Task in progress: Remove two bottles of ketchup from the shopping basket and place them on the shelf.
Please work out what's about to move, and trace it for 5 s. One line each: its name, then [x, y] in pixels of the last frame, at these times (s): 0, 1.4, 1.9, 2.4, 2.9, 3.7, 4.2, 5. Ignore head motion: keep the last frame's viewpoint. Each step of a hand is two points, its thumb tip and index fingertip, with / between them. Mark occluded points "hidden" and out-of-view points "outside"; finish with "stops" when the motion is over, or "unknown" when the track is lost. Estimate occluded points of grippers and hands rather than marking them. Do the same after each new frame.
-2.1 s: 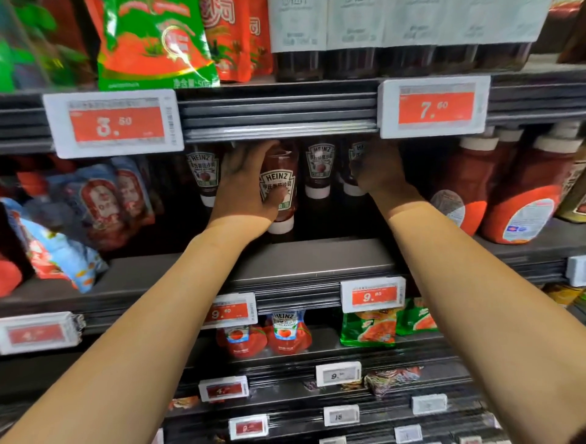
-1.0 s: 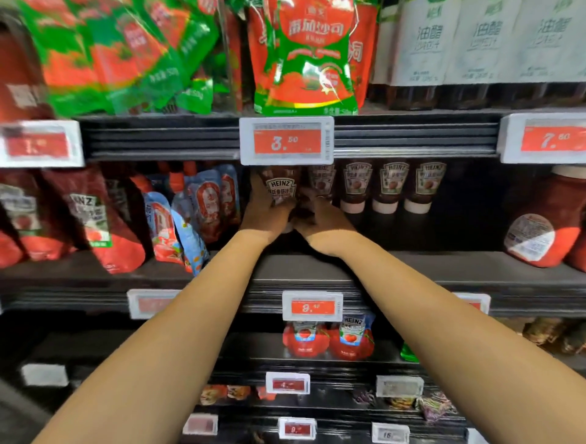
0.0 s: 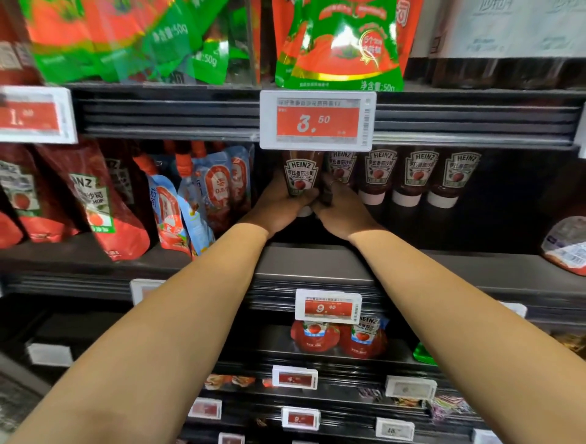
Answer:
Heinz ketchup bottle: hidden hidden hidden outside outside outside outside [289, 279]
Heinz ketchup bottle: hidden hidden hidden outside outside outside outside [391, 311]
left hand: [311, 196]/[301, 172] [268, 395]/[281, 381] outside outside outside outside outside [275, 292]/[305, 264]
right hand: [313, 201]/[311, 177] outside outside outside outside outside outside [404, 270]/[395, 254]

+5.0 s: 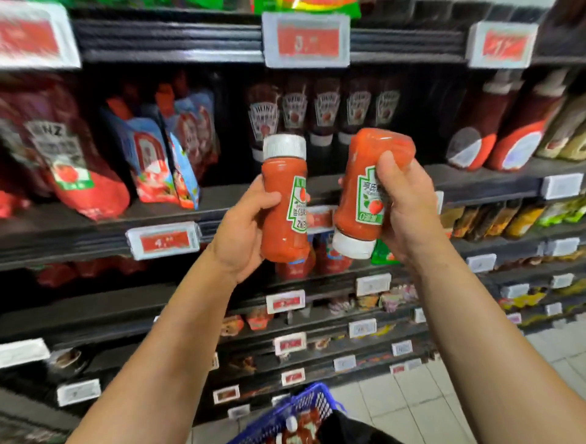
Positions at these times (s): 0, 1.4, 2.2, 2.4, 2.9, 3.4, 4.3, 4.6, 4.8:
Heinz ketchup bottle: [285, 197] [280, 140] [271, 138] [266, 139] [266, 142] [265, 144] [297, 138] [318, 128] [313, 124]
Heinz ketchup bottle: [371, 192] [367, 116] [367, 116] [367, 116] [367, 116] [358, 133] [362, 130] [366, 123] [353, 121]
left hand: [281, 201]/[297, 181] [262, 118]/[266, 132] [307, 169]/[277, 147] [306, 172]/[263, 153] [297, 167]/[258, 141] [359, 172]/[341, 149] [295, 145]/[297, 83] [315, 128]/[321, 71] [308, 124]/[314, 70]
right hand: [378, 158]/[365, 156] [299, 162]/[309, 126] [266, 129]/[280, 109] [263, 139]/[279, 127] [339, 150]/[338, 140] [344, 153]/[358, 129] [360, 148]/[378, 92] [359, 134]/[376, 88] [350, 129]/[364, 87]

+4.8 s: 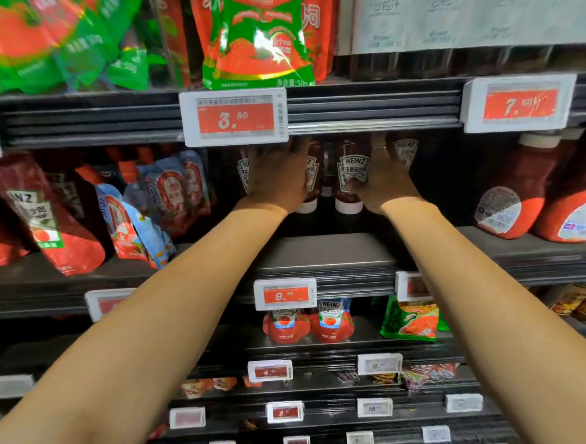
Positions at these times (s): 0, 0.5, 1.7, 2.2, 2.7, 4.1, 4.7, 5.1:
Heinz ketchup bottle: [245, 172] [253, 175] [257, 174] stops
Heinz ketchup bottle: [353, 175] [343, 170] [336, 172] [331, 173] stops
left hand: [300, 178]/[306, 123] [292, 191]/[222, 160] [274, 191]/[237, 180] [243, 234]/[242, 229] [220, 425]/[230, 413] unknown
right hand: [349, 183]/[368, 137] [324, 196]/[354, 158] [325, 194]/[347, 171] [370, 257]/[373, 247] outside unknown

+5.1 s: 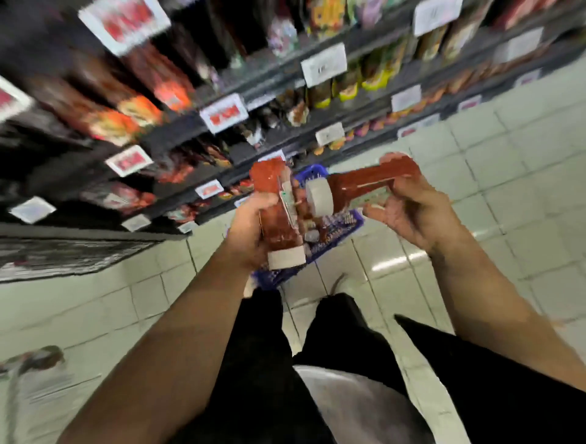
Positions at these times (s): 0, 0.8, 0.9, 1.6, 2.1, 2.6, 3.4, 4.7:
Heinz ketchup bottle: [278, 213] outside hidden hidden hidden hidden hidden hidden

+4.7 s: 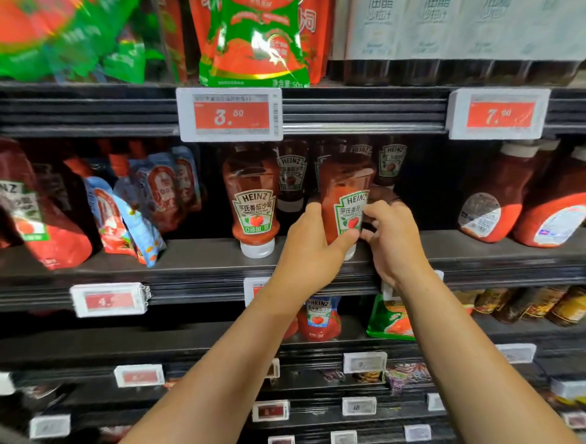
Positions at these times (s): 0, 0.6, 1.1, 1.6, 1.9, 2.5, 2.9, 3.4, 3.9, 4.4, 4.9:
Heinz ketchup bottle: [253, 201] [253, 203] [286, 199] [375, 183] [369, 175] stops
Heinz ketchup bottle: [346, 201] [318, 201] [339, 199] [415, 184] [407, 176] [403, 172] [406, 172] [402, 172] stops
left hand: [355, 230]/[333, 222] [271, 225]/[210, 174] [305, 224]/[265, 161] [382, 200]/[368, 135] [369, 186]/[372, 135] [363, 173]/[349, 134] [279, 181]/[213, 154] [279, 188]/[227, 169] [268, 199]/[224, 182] [241, 233]/[241, 225] [214, 441]/[219, 425]
right hand: [361, 210]/[349, 199] [318, 210]/[350, 166] [323, 224]/[360, 175] [399, 200]/[453, 149] [395, 190]/[439, 146] [388, 189]/[434, 152] [385, 187]/[427, 155] [389, 188]/[418, 165] [395, 201]/[420, 181] [384, 271]/[386, 258] [371, 423]/[375, 406]

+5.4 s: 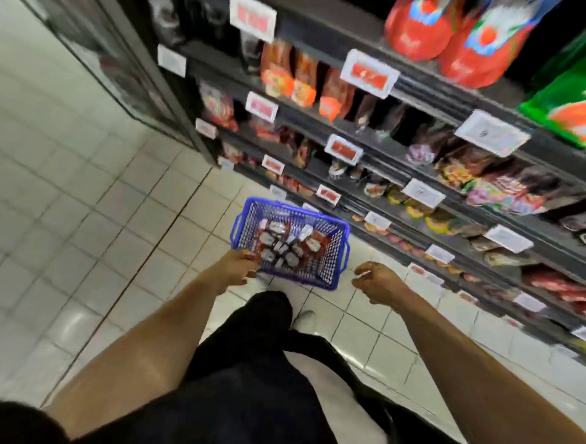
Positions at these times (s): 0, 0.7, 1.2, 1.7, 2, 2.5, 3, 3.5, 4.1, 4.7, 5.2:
Heinz ketchup bottle: hidden [263, 246] [267, 248] [271, 249] [263, 221] [232, 127] outside outside outside outside outside
Heinz ketchup bottle: hidden [300, 228] [304, 232] [307, 236] [290, 216] [296, 133] outside outside outside outside outside
left hand: [258, 265]/[260, 262] [271, 252]/[264, 250] unknown
right hand: [355, 284]/[357, 281] [308, 247]/[308, 249] unknown

